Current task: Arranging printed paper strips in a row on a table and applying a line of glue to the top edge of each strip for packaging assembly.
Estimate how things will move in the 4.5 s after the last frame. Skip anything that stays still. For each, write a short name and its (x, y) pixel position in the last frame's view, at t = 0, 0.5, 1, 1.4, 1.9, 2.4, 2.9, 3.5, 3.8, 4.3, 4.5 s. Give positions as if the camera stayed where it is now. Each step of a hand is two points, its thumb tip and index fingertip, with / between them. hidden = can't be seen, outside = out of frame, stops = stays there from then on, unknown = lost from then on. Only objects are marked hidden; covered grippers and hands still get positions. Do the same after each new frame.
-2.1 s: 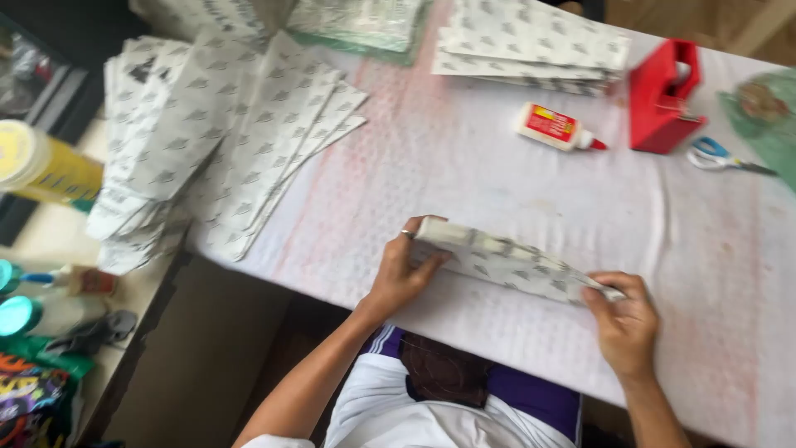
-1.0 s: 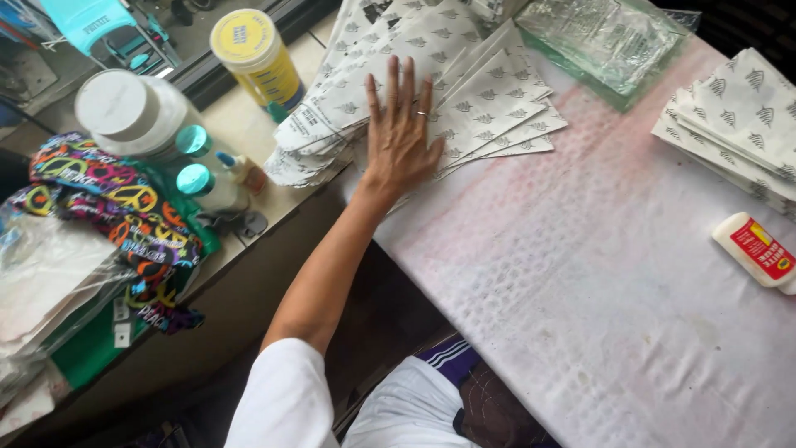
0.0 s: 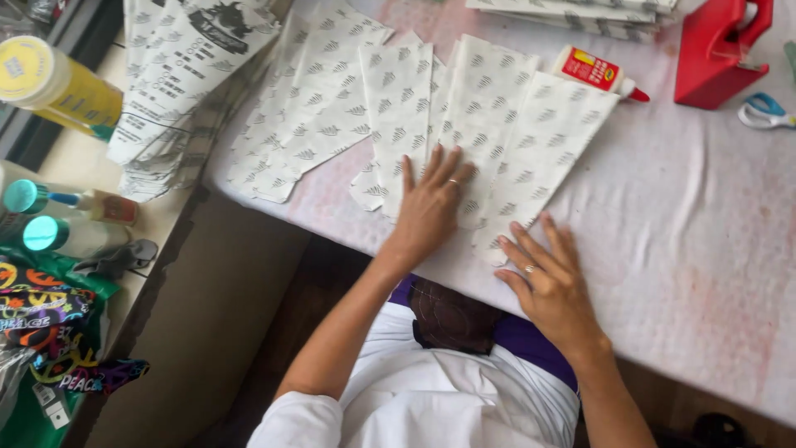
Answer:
tapered printed paper strip: (551, 156) (582, 198) (581, 209) (579, 214) (661, 246) (758, 273) (758, 273) (758, 273) (758, 273) outside outside
tapered printed paper strip: (483, 118) (471, 125) (471, 125) (471, 125) (480, 129) (621, 208) (625, 229) (622, 225) (616, 226) (746, 260) (750, 258)
left hand: (458, 195)/(475, 166) (535, 317)/(546, 293) (549, 308)/(547, 306) (531, 306)/(544, 298) (521, 262)/(517, 226) (584, 330)/(599, 302) (581, 333)/(585, 326) (578, 323)/(589, 317) (569, 318)/(595, 302) (684, 355)/(718, 339) (702, 361)/(734, 343)
right hand: (494, 272)/(497, 240) (540, 316)/(552, 295) (558, 313)/(564, 316) (572, 314)/(572, 311) (630, 344)/(634, 321) (650, 346)/(659, 327) (600, 337)/(606, 333) (591, 326)/(605, 327) (647, 344)/(634, 333) (777, 378)/(795, 361) outside

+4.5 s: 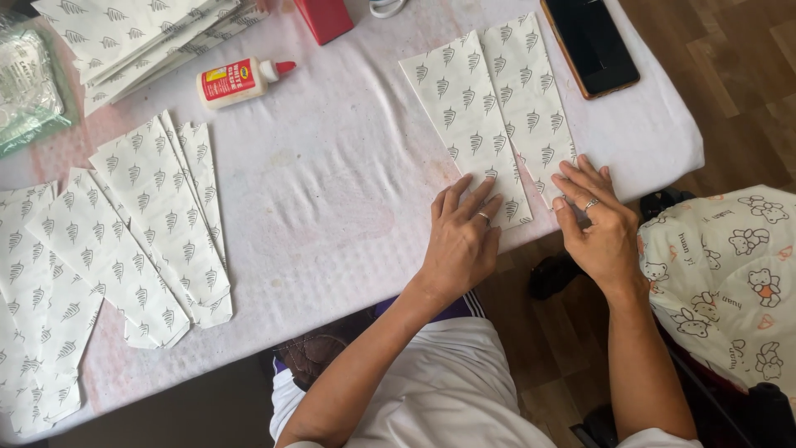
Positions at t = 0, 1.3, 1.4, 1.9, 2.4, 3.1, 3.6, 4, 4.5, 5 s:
tapered printed paper strip: (529, 102) (534, 117) stops
tapered printed paper strip: (464, 122) (487, 131) stops
tapered printed paper strip: (159, 209) (323, 186) (326, 189) (324, 195) (329, 193) (424, 143) (427, 151) stops
tapered printed paper strip: hidden (243, 190) (243, 190) (243, 190) (243, 190) (243, 190) (243, 190) (343, 192) (333, 197) (326, 194)
left hand: (493, 230)/(499, 199) (366, 298)/(359, 278) (376, 305)/(366, 288) (366, 298)/(364, 294) (361, 297)/(363, 283) (452, 248)/(460, 222) (345, 249)/(361, 215) (379, 287)/(382, 260) (384, 299)/(377, 289) (383, 290)/(370, 279)
right hand: (557, 198)/(554, 176) (367, 300)/(354, 275) (369, 308)/(357, 282) (373, 297)/(379, 295) (385, 285)/(385, 285) (508, 227)/(510, 206) (491, 231)/(487, 218) (421, 274)/(416, 257) (388, 293)/(392, 288) (388, 284)/(393, 284)

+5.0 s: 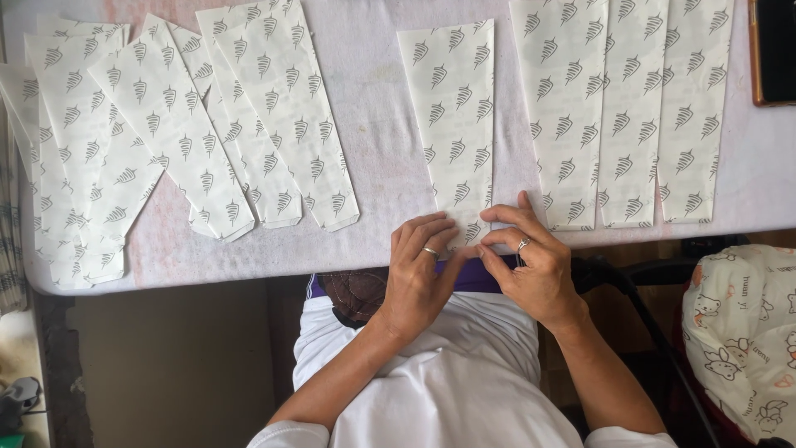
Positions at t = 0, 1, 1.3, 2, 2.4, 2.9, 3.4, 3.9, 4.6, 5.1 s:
tapered printed paper strip: (453, 124) (489, 109) (491, 122) (506, 120) stops
tapered printed paper strip: (286, 112) (286, 112) (286, 112) (416, 111) (434, 107) (451, 109) (450, 125) stops
tapered printed paper strip: (264, 165) (264, 165) (264, 165) (264, 165) (264, 165) (264, 165) (264, 165) (264, 165) (391, 120) (383, 119)
left hand: (469, 247)/(459, 232) (503, 232)/(513, 198) (495, 236)/(497, 201) (471, 230)/(465, 190) (475, 223)/(470, 180) (484, 237)/(473, 207) (460, 253)/(458, 245) (453, 243)/(457, 234) (428, 238)/(431, 209) (414, 239)/(421, 219)
right hand: (476, 242)/(482, 244) (571, 225)/(577, 205) (521, 228)/(521, 209) (519, 227)/(520, 206) (520, 227)/(521, 206) (522, 228)/(523, 209) (473, 254)/(476, 242) (476, 240)/(484, 240) (480, 232)/(455, 222) (530, 212)/(505, 199)

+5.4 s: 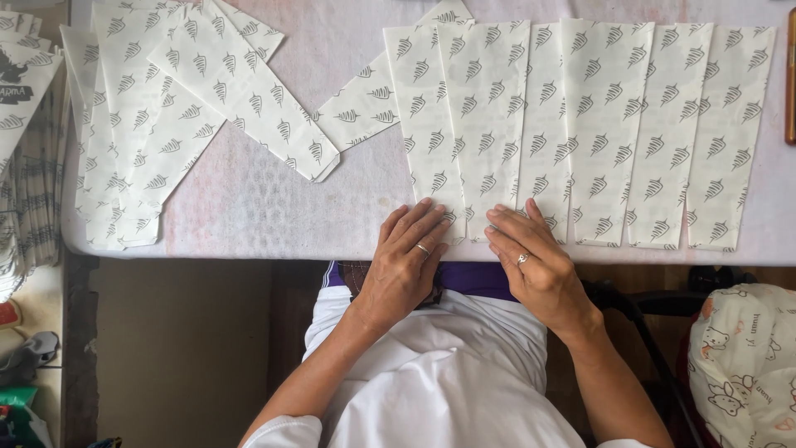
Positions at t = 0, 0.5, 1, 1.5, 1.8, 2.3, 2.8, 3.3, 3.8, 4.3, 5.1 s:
tapered printed paper strip: (424, 124) (423, 129) (418, 132) (420, 141) stops
tapered printed paper strip: (371, 97) (371, 97) (371, 97) (371, 97) (371, 97) (337, 126) (358, 141) (354, 145) (350, 141) (360, 137) (368, 139)
tapered printed paper strip: (244, 93) (244, 93) (244, 93) (244, 93) (244, 93) (225, 110) (220, 116) stops
left hand: (443, 244)/(449, 225) (436, 256)/(437, 237) (431, 248)/(429, 243) (429, 247)/(424, 234) (373, 208)/(393, 201) (348, 204)/(333, 203) (394, 216)/(395, 182) (382, 240)/(379, 229) (370, 254)/(368, 249) (371, 245)/(367, 240) (366, 250)/(383, 226)
right hand: (490, 243)/(483, 230) (444, 255)/(446, 238) (443, 247)/(450, 245) (444, 244)/(447, 240) (445, 248)/(447, 238) (449, 247)/(441, 232) (450, 248)/(437, 228) (428, 250)/(414, 233) (387, 253)/(390, 249) (390, 244)/(395, 243) (466, 253)/(464, 234)

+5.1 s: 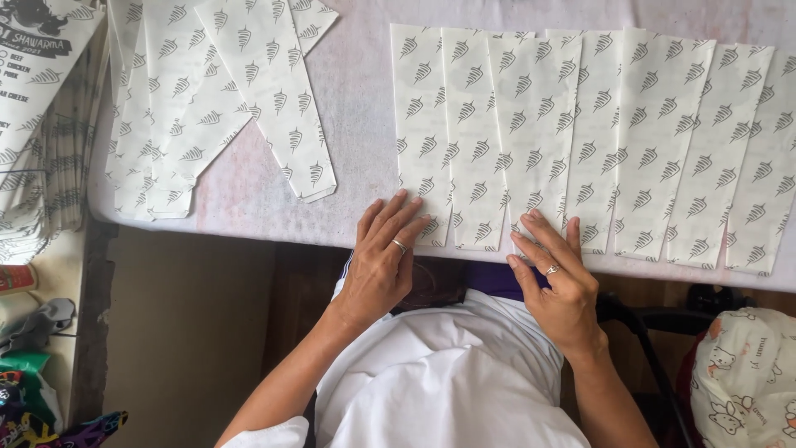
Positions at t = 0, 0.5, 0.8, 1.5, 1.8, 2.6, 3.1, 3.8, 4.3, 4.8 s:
tapered printed paper strip: (271, 93) (271, 93) (267, 80) (364, 121) (363, 121) (367, 119) (373, 123) stops
tapered printed paper strip: (214, 118) (214, 118) (214, 118) (214, 118) (214, 118) (214, 118) (214, 118) (265, 122) (245, 120) (271, 116)
left hand: (407, 242)/(430, 220) (410, 238)/(430, 218) (316, 197)/(321, 160) (368, 241)/(373, 214) (365, 247)/(366, 227) (363, 232)/(360, 220) (277, 189)/(283, 173) (324, 210)/(330, 182) (301, 242)/(294, 225) (302, 227)/(296, 221)
right hand: (511, 255)/(512, 236) (485, 250)/(484, 230) (453, 246)/(452, 227) (422, 248)/(420, 231) (376, 248)/(379, 231) (382, 235)/(386, 233) (387, 237)/(385, 229) (387, 239)/(376, 225) (312, 241)/(315, 224) (317, 232)/(324, 230)

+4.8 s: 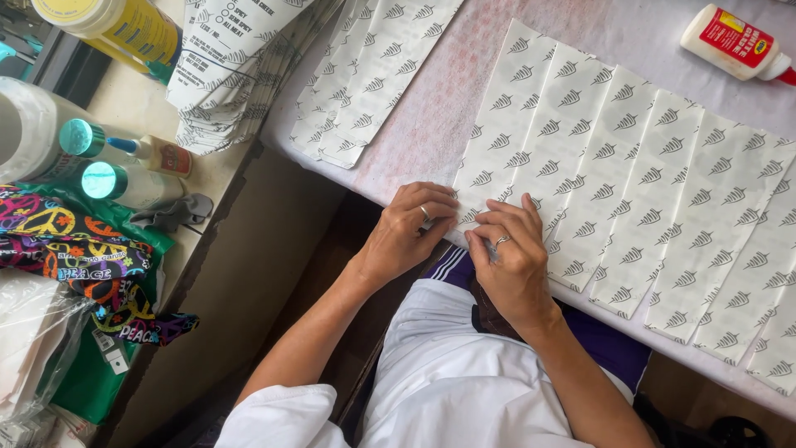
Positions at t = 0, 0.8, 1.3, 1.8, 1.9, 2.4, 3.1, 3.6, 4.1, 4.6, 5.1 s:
tapered printed paper strip: (391, 65) (417, 59) (453, 102) (448, 100) (449, 100) (449, 101) (454, 114) stops
tapered printed paper strip: hidden hidden (373, 104) (373, 104) (373, 104) (373, 104) (407, 102) (414, 116) (411, 123) stops
tapered printed paper strip: hidden hidden (374, 41) (374, 41) (374, 41) (374, 41) (414, 26) (434, 42) stops
left hand: (458, 221)/(457, 214) (430, 180)/(407, 143) (434, 225)/(427, 175) (411, 213)/(411, 195) (409, 211)/(410, 197) (408, 193)/(413, 186) (405, 159)/(403, 145) (395, 174)/(398, 147) (370, 180)/(370, 166) (375, 169)/(371, 169) (349, 161)/(368, 160)
right hand: (466, 231)/(475, 232) (472, 234)/(476, 225) (479, 228)/(470, 218) (418, 218)/(427, 205) (419, 215)/(427, 208) (426, 204)/(433, 204) (434, 206)/(435, 198) (433, 204)/(433, 195) (383, 192)/(392, 177) (384, 179)/(393, 177) (390, 178)/(392, 172)

